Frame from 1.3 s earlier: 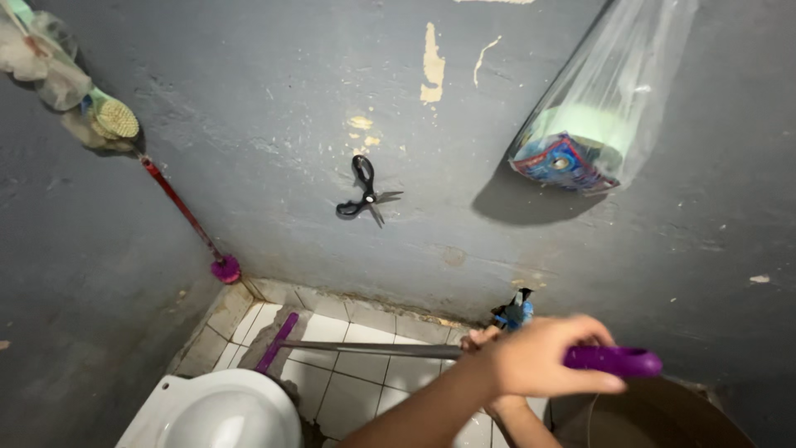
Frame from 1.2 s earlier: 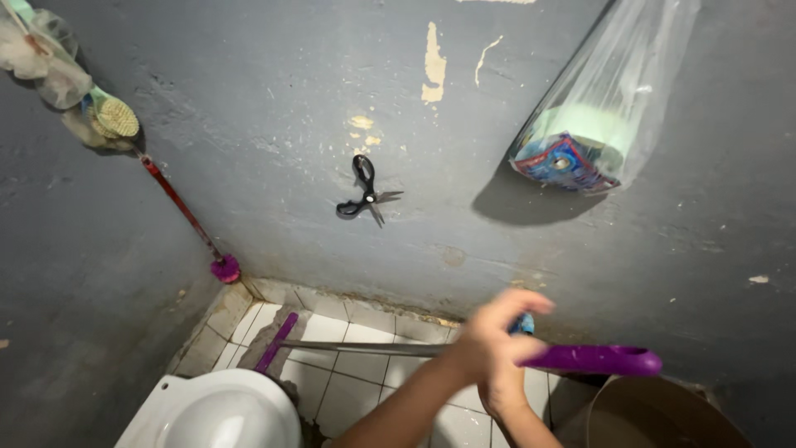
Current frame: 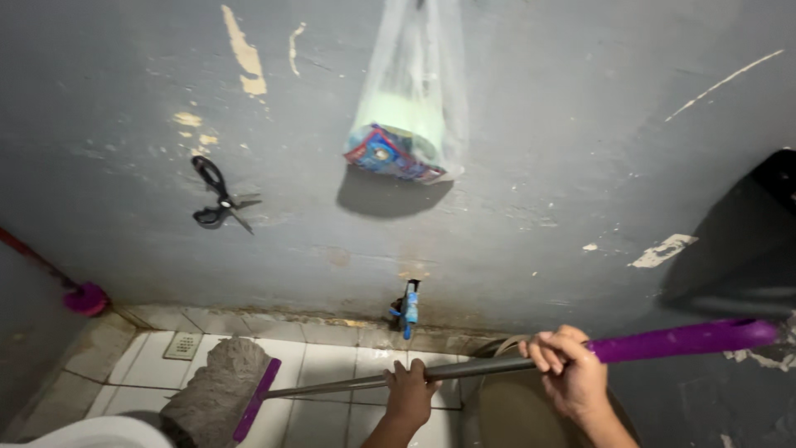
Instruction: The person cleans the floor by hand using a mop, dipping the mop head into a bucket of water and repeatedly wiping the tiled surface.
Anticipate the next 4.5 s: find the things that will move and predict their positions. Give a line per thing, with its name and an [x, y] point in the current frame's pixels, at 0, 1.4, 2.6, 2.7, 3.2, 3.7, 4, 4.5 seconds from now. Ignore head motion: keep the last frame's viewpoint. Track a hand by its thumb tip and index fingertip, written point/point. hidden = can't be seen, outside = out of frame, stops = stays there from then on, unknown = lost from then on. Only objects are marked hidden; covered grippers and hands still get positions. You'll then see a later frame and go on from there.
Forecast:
purple-handled string mop: [376, 381] [342, 381] [386, 368] [408, 369] [476, 370] [450, 366] [402, 371] [290, 369]
left hand: [439, 382]/[421, 372] [346, 392]/[336, 382] [438, 377]/[436, 373] [461, 379]/[459, 374] [542, 383]/[536, 376] [504, 374]/[504, 359] [458, 379]/[460, 369] [340, 387]/[343, 387]
right hand: [547, 334]/[571, 358] [418, 378]/[431, 396] [514, 352]/[535, 377] [545, 353]/[569, 382] [655, 338]/[683, 381] [626, 325]/[631, 367] [555, 339]/[562, 377] [393, 365]/[401, 390]

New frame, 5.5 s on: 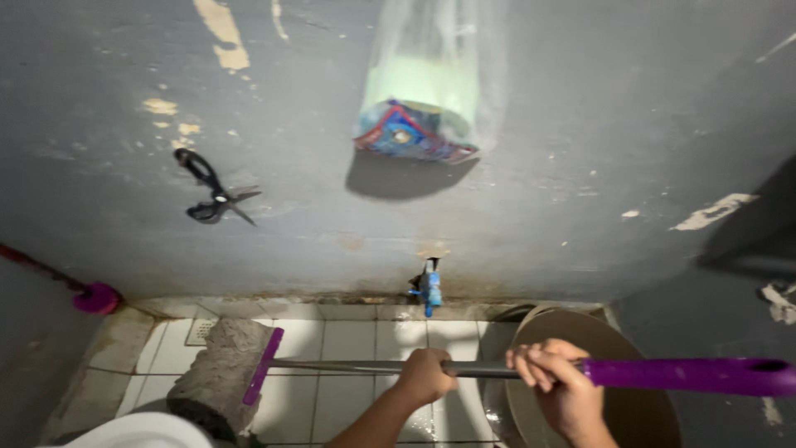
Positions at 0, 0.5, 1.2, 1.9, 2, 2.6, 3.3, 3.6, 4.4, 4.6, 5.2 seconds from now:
purple-handled string mop: [389, 367] [490, 359] [443, 365] [311, 383] [307, 387] [402, 390] [600, 391] [582, 394] [440, 414] [399, 419] [469, 415]
left hand: [454, 381]/[450, 374] [561, 373]/[548, 365] [501, 369]/[493, 364] [360, 390]/[354, 389] [357, 395]/[351, 392] [458, 393]/[450, 392] [676, 396]/[658, 389] [638, 382]/[630, 377] [486, 403]/[484, 402] [445, 414]/[442, 410] [523, 411]/[511, 401]
right hand: [536, 352]/[554, 381] [691, 336]/[717, 368] [611, 347]/[626, 376] [405, 392]/[416, 409] [400, 400]/[413, 417] [550, 378]/[568, 400] outside outside [632, 390]/[641, 422] [568, 411]/[579, 437] [680, 398]/[693, 430]

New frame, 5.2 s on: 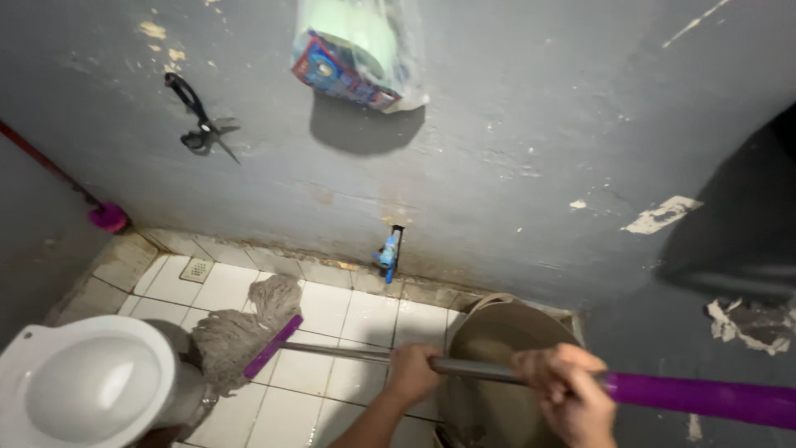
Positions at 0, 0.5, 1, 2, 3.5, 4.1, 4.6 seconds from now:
purple-handled string mop: [386, 357] [518, 381] [521, 384] [355, 372] [524, 368] [493, 369] [420, 384]
left hand: [448, 375]/[439, 365] [591, 402]/[576, 385] [570, 382]/[570, 377] [398, 388]/[392, 381] [574, 383]/[563, 382] [541, 385]/[543, 374] [463, 396]/[463, 389]
right hand: [560, 360]/[566, 390] outside outside [477, 404]/[487, 419] [778, 433]/outside [761, 409]/[772, 444] [615, 398]/[625, 420]

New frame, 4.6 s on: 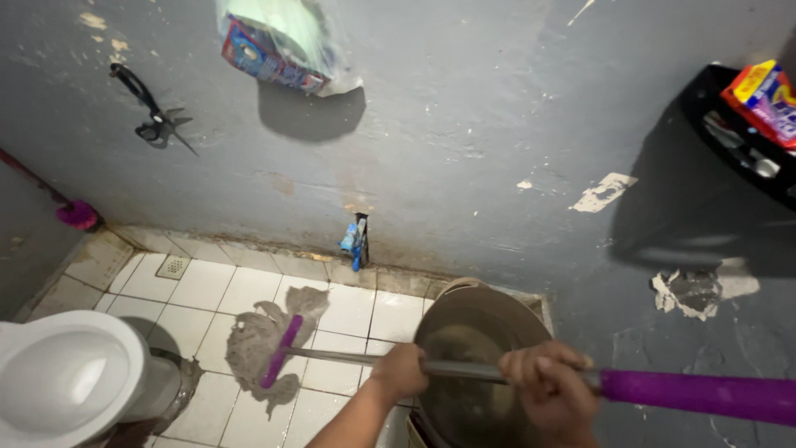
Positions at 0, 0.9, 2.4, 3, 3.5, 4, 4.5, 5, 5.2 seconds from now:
purple-handled string mop: [374, 361] [378, 368] [374, 388] [333, 390] [360, 379] [404, 368] [408, 375] [358, 376] [316, 371]
left hand: [422, 375]/[424, 369] [423, 376]/[425, 369] [419, 385]/[420, 379] [386, 396]/[382, 387] [417, 373]/[411, 372] [509, 352]/[491, 348] [523, 343]/[511, 349] [443, 368]/[434, 360] [382, 364]/[379, 363]
right hand: [546, 364]/[555, 384] [550, 361]/[558, 385] [521, 360]/[532, 383] [467, 388]/[473, 405] [493, 349]/[505, 379] [593, 297]/[609, 325] [688, 277]/[699, 318] [578, 353]/[593, 367] [477, 391]/[487, 391]

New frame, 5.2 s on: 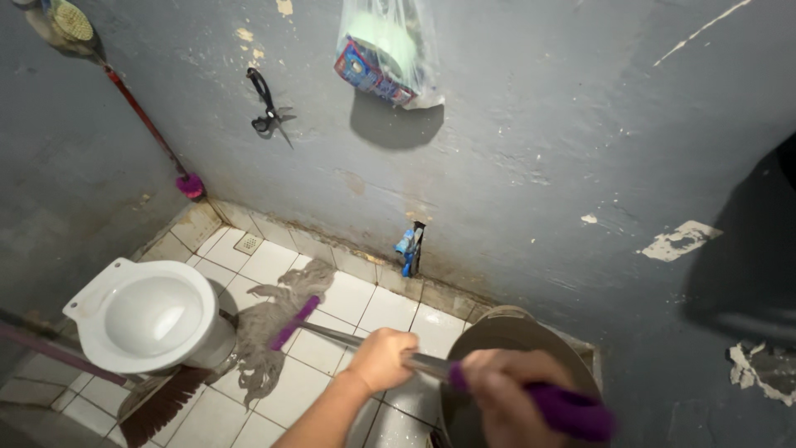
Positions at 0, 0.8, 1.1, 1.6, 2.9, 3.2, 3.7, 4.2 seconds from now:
purple-handled string mop: [354, 342] [337, 330] [319, 317] [275, 303] [370, 277] [396, 283] [361, 267] [307, 249]
left hand: [413, 359]/[410, 357] [467, 392]/[452, 383] [432, 374]/[424, 369] [351, 365]/[346, 357] [460, 291]/[453, 284] [476, 298]/[466, 289] [430, 287]/[424, 277] [372, 270]/[366, 265]
right hand: [498, 383]/[507, 385] [469, 381]/[482, 393] [428, 372]/[438, 381] [339, 377]/[350, 371] [599, 227]/[576, 252] [663, 226]/[624, 264] [551, 229]/[546, 254] [449, 218]/[449, 235]

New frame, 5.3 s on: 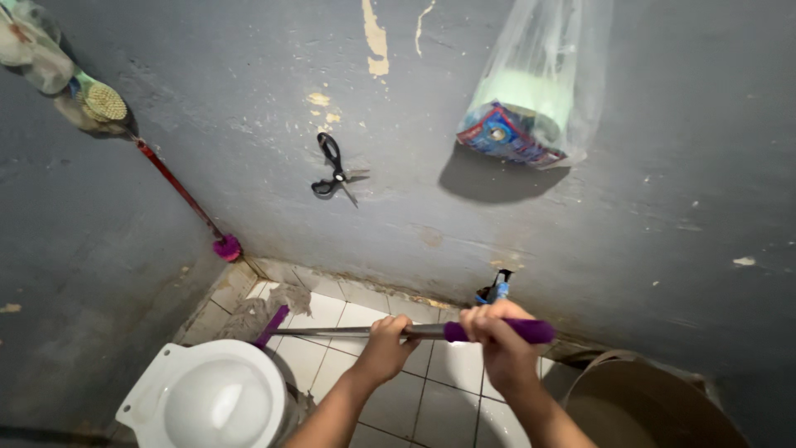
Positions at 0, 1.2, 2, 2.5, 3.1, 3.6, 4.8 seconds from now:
purple-handled string mop: [351, 332] [518, 364] [424, 316] [347, 304] [343, 307] [391, 320] [419, 323]
left hand: [420, 340]/[408, 336] [591, 382]/[571, 375] [475, 331]/[460, 328] [397, 320]/[389, 319] [419, 334]/[408, 329] [523, 348]/[512, 334] [510, 341]/[495, 339]
right hand: [482, 316]/[492, 334] outside [597, 301]/[604, 320] [457, 292]/[467, 307] [454, 304]/[467, 317] [559, 319]/[567, 335] [574, 319]/[582, 337]

